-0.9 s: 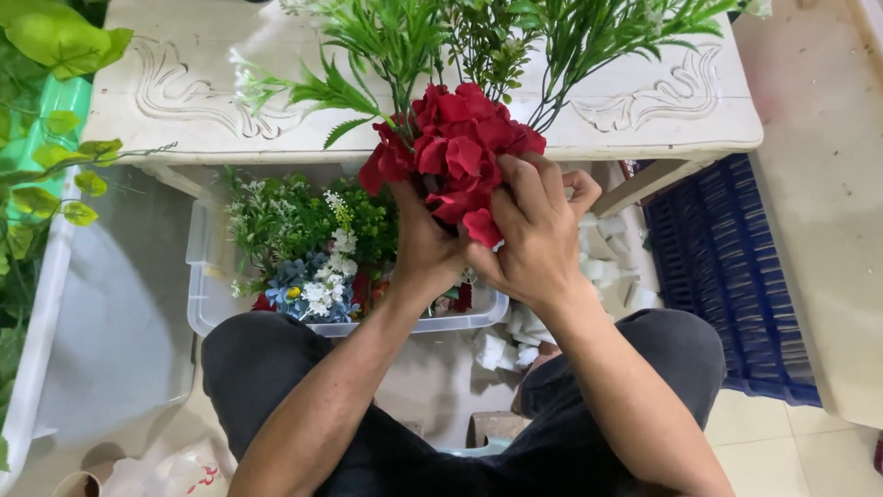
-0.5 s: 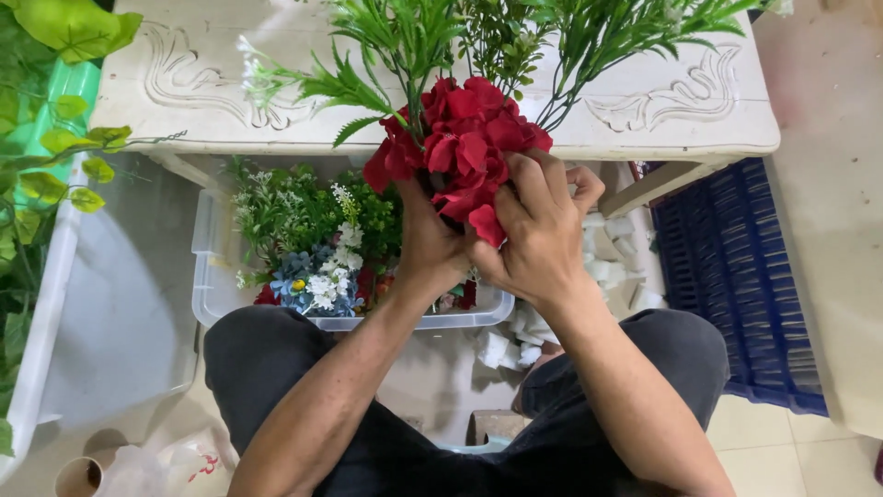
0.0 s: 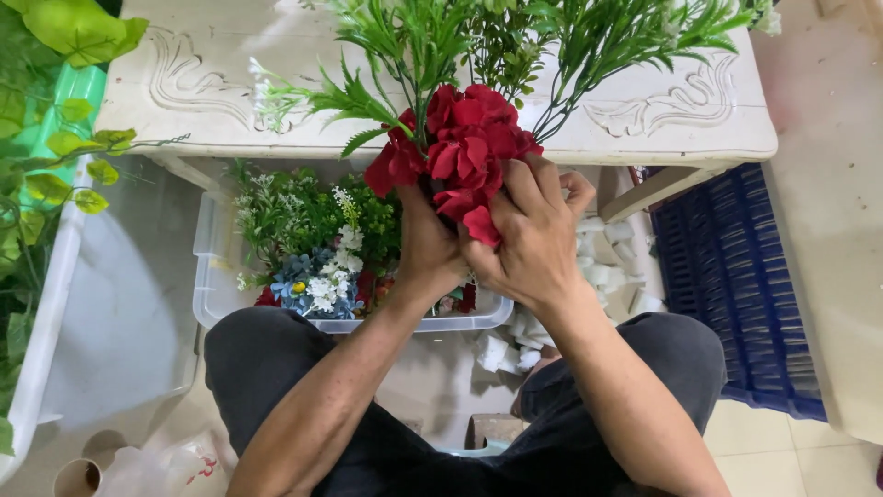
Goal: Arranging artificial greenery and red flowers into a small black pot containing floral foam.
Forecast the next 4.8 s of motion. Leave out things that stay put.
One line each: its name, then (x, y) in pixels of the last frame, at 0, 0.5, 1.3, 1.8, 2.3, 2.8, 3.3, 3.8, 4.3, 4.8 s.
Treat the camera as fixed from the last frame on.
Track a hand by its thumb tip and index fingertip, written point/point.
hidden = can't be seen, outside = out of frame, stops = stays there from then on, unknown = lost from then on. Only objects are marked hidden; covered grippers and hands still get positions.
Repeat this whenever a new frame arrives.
red flower and greenery arrangement in a black pot: (464, 138) (448, 130) (455, 137) (470, 138) (475, 144) (468, 148) (459, 150) (451, 148) (443, 145) (437, 149)
left hand: (493, 217)/(431, 145) (479, 213)/(421, 146) (490, 246)/(436, 145) (495, 236)/(474, 175) (491, 232)/(459, 161) (488, 239)/(470, 179) (487, 243)/(460, 172) (470, 251)/(465, 195) (469, 252)/(463, 198) (421, 271)/(417, 232)
right hand: (472, 222)/(489, 222) (450, 220)/(483, 220) (545, 198)/(538, 188) (460, 224)/(452, 198) (462, 235)/(464, 193) (428, 267)/(408, 236) (498, 206)/(482, 174) (565, 182)/(566, 169) (534, 189)/(531, 193) (551, 195)/(563, 183)

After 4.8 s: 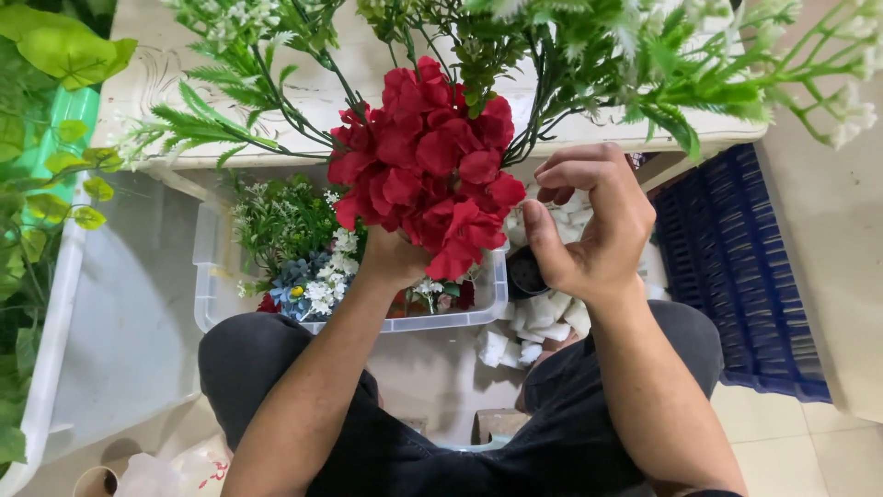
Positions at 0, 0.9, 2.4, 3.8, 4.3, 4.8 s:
red flower and greenery arrangement in a black pot: (425, 149) (425, 149) (436, 167) (434, 161) (436, 160) (441, 154)
left hand: (415, 273)/(409, 234) (416, 295)/(409, 256) (418, 297)/(409, 262) (483, 252)/(467, 207) (488, 250)/(465, 181) (483, 252)/(456, 183)
right hand: (527, 195)/(541, 183) (479, 186)/(491, 185) (546, 184)/(551, 165) (524, 179)/(506, 157) (468, 214)/(451, 161) (443, 241)/(432, 174)

